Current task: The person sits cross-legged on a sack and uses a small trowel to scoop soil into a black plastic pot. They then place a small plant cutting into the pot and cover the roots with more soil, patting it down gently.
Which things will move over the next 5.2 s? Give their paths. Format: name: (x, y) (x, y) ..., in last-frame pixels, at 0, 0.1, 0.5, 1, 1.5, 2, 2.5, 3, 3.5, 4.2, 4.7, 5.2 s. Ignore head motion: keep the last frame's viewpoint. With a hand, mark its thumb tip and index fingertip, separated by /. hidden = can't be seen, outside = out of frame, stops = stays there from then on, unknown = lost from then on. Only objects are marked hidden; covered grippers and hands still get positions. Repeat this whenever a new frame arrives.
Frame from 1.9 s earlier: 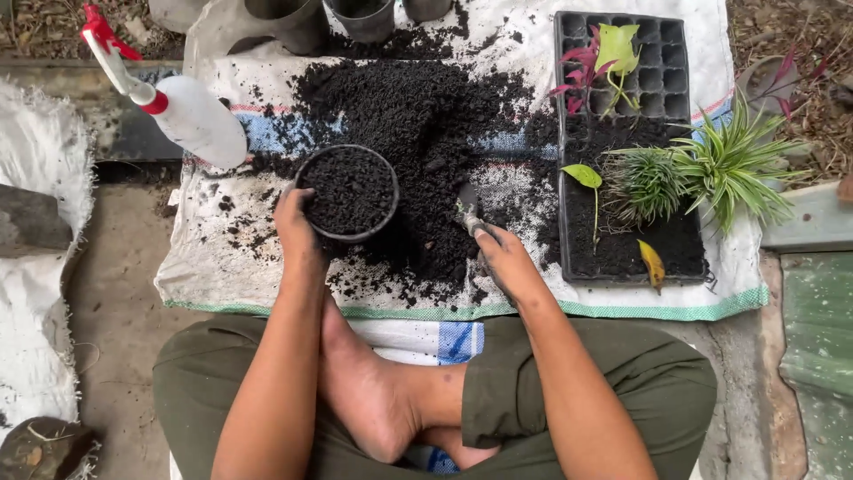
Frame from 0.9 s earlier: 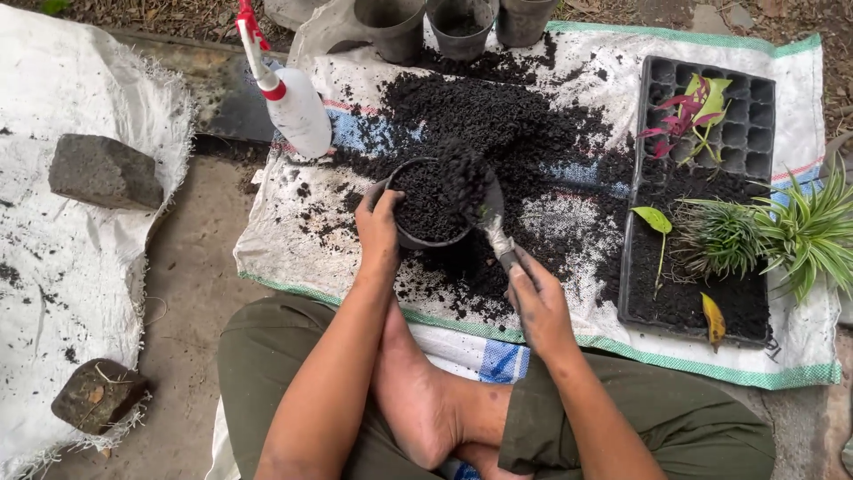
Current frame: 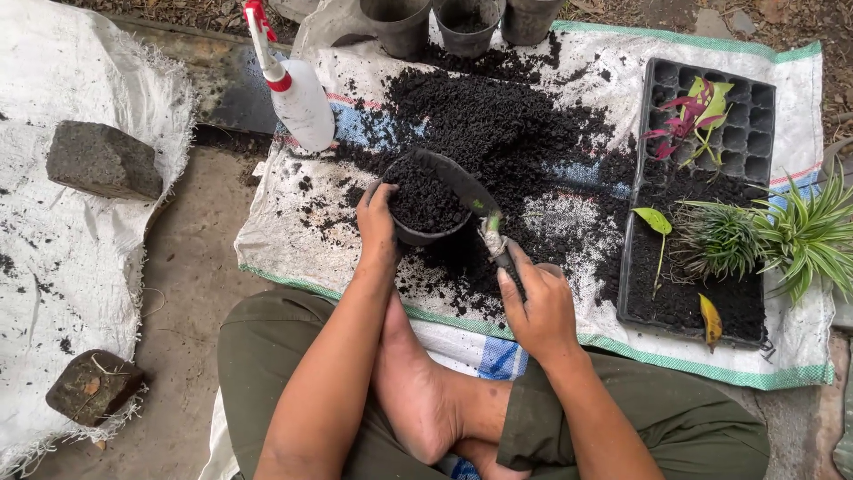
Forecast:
black plastic pot filled with soil: (426, 199) (429, 200) (427, 197) (418, 198) (418, 203) (467, 260) (468, 270) (463, 279) stops
small garden trowel: (482, 213) (483, 212) (492, 201) (499, 210) (507, 208) (539, 199) (530, 210) (520, 212) (533, 219) (536, 225) stops
left hand: (401, 183)/(389, 177) (401, 184)/(389, 178) (401, 187)/(393, 178) (373, 170)/(373, 178) (378, 181)/(376, 183) (453, 217)/(458, 213) (459, 221)/(456, 204) (525, 294)/(496, 235) (491, 299)/(487, 233) (502, 315)/(494, 245) (497, 302)/(482, 239) (463, 269)/(441, 213)
right hand: (505, 272)/(507, 242) (502, 273)/(506, 240) (511, 266)/(514, 239) (519, 259)/(514, 242) (533, 250)/(527, 239) (558, 243)/(553, 231) (541, 252)/(542, 240) (530, 261)/(533, 247) (554, 271)/(564, 260) (659, 273)/(664, 267) (661, 276)/(674, 274) (657, 276)/(662, 278)

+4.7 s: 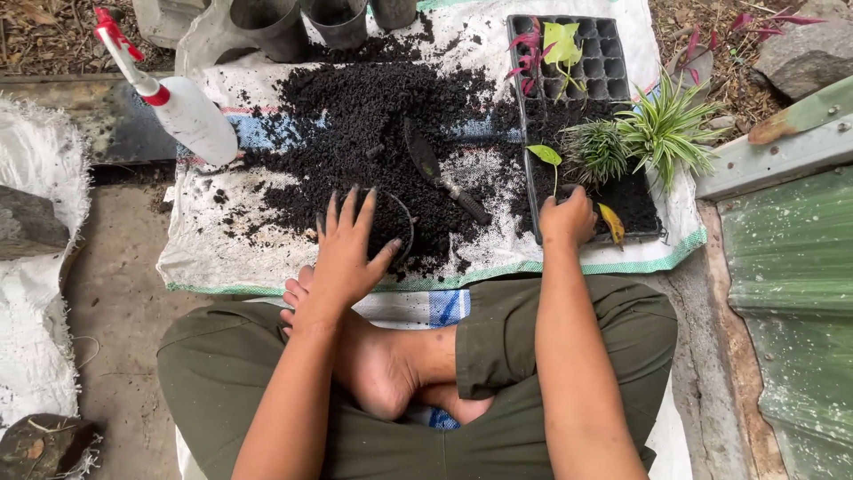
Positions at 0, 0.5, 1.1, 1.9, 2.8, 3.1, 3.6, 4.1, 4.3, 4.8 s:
cutting with a small round green leaf: (546, 157) (547, 156) (545, 156) (377, 151) (338, 203) (348, 168) (339, 171) (326, 177) (332, 194) (323, 181)
left hand: (399, 245)/(373, 193) (362, 224)/(331, 179) (364, 223)/(343, 188) (353, 222)/(353, 207) (358, 212)/(353, 201) (359, 210)/(357, 202) (355, 210)/(357, 203) (355, 217)/(355, 211) (359, 211)/(336, 186) (356, 214)/(350, 204)
right hand: (554, 198)/(564, 194) (551, 199)/(556, 200) (550, 196)/(554, 200) (375, 204)/(379, 197) (364, 205)/(363, 194) (365, 206)/(363, 198) (364, 214)/(362, 208) stops

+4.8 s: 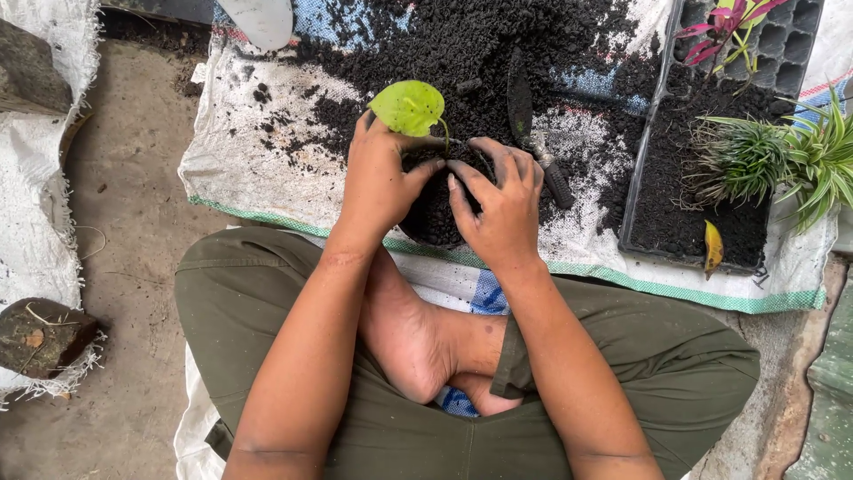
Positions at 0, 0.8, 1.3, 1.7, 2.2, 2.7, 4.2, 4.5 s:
cutting with a small round green leaf: (409, 109) (424, 153) (409, 142) (397, 149) (398, 131) stops
left hand: (439, 164)/(434, 149) (433, 154)/(437, 152) (431, 154)/(430, 123) (428, 166)/(408, 115) (436, 178)/(428, 116) (429, 166)/(414, 116) (678, 229)/(693, 175) (732, 94)/(770, 53)
right hand: (454, 177)/(451, 170) (443, 180)/(446, 175) (438, 181)/(445, 173) (444, 182)/(447, 174) (451, 177)/(457, 152) (438, 194)/(445, 162) (731, 139)/(716, 150) (830, 136)/(815, 135)

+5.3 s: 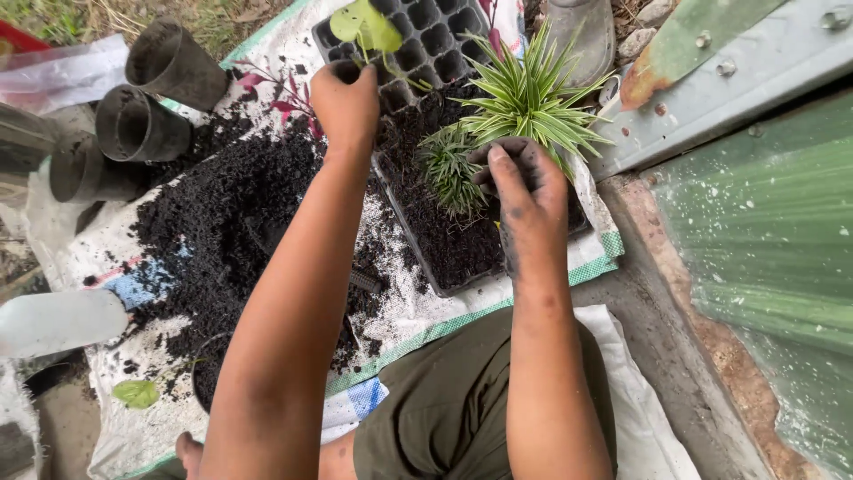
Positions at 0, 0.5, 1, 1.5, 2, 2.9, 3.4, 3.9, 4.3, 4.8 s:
small garden trowel: (360, 279) (360, 279) (360, 279) (360, 279) (318, 268) (346, 220) (338, 227) (347, 228) (346, 230) (339, 230)
cutting with a large holed green leaf: (365, 29) (232, 148) (121, 390) (312, 420) hidden hidden hidden (274, 263) (275, 262) (274, 279)
green leaf cutting with a bent stem: hidden (324, 158) (290, 163) stops
left hand: (369, 74)/(363, 67) (297, 260)/(288, 243) (220, 429)/(223, 415) (341, 358)/(355, 337) (321, 346)/(330, 329) (307, 218)/(301, 214) (306, 216)/(306, 217) (298, 202)/(306, 208) (300, 208)/(306, 207) (311, 224)/(312, 227)
right hand: (493, 160)/(484, 151) (358, 230)/(360, 218) (280, 394)/(276, 378) (345, 335)/(343, 321) (365, 301)/(358, 277) (351, 253)/(364, 240) (341, 261)/(359, 247) (359, 262)/(366, 253) (358, 263)/(364, 254) (350, 265)/(357, 256)

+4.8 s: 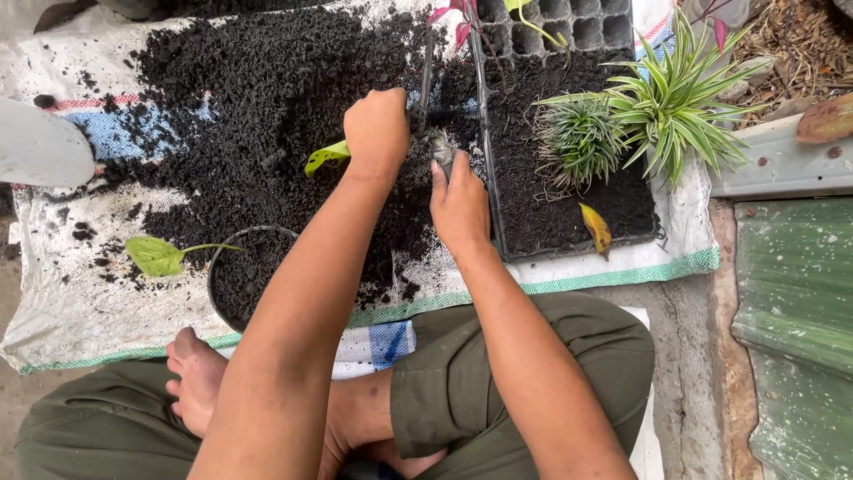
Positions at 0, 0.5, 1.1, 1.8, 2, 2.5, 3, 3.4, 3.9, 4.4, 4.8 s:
small garden trowel: (437, 129) (435, 131) (432, 131) (461, 104) (444, 111) (417, 150) stops
cutting with a large holed green leaf: (327, 157) (327, 156) (325, 157) (282, 206) (263, 228) (190, 312) (273, 158) (416, 182) (296, 182) (343, 216) (353, 220)
left hand: (394, 113)/(394, 116) (397, 115)/(395, 116) (391, 115)/(391, 117) (417, 126)/(416, 120) (400, 205)/(408, 195) (339, 321)/(337, 306) (224, 377)/(214, 375) (285, 340)/(282, 315) (271, 310)/(268, 299) (259, 291)/(262, 280) (266, 293)/(265, 283)
right hand: (440, 169)/(446, 163) (438, 177)/(446, 164) (433, 174)/(441, 170) (452, 173)/(472, 137) (442, 176)/(464, 141) (370, 306)/(360, 291) (391, 245)/(382, 242) (349, 271)/(345, 272) (310, 306)/(310, 284) (294, 284)/(284, 266) (297, 285)/(291, 268)

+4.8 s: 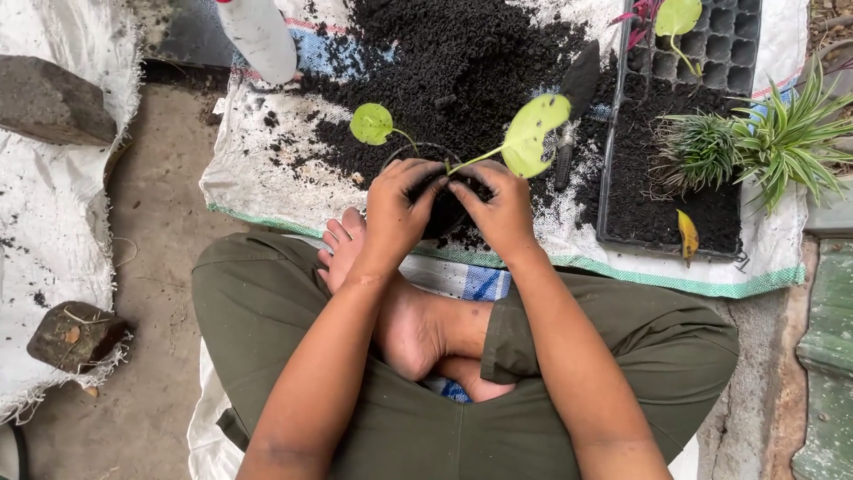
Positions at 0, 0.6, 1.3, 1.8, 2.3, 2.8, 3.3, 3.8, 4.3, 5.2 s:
cutting with a large holed green leaf: (532, 136) (536, 145) (518, 139) (524, 179) (522, 159) (511, 156) (513, 157) (523, 184) (498, 169) (443, 141)
right hand: (455, 186)/(455, 172) (455, 187)/(457, 177) (454, 187)/(455, 182) (453, 192)/(452, 178) (457, 190)/(459, 181) (455, 192)/(459, 183) (454, 195)/(459, 183) (460, 194)/(474, 180) (456, 194)/(462, 187) (452, 186)/(454, 181)

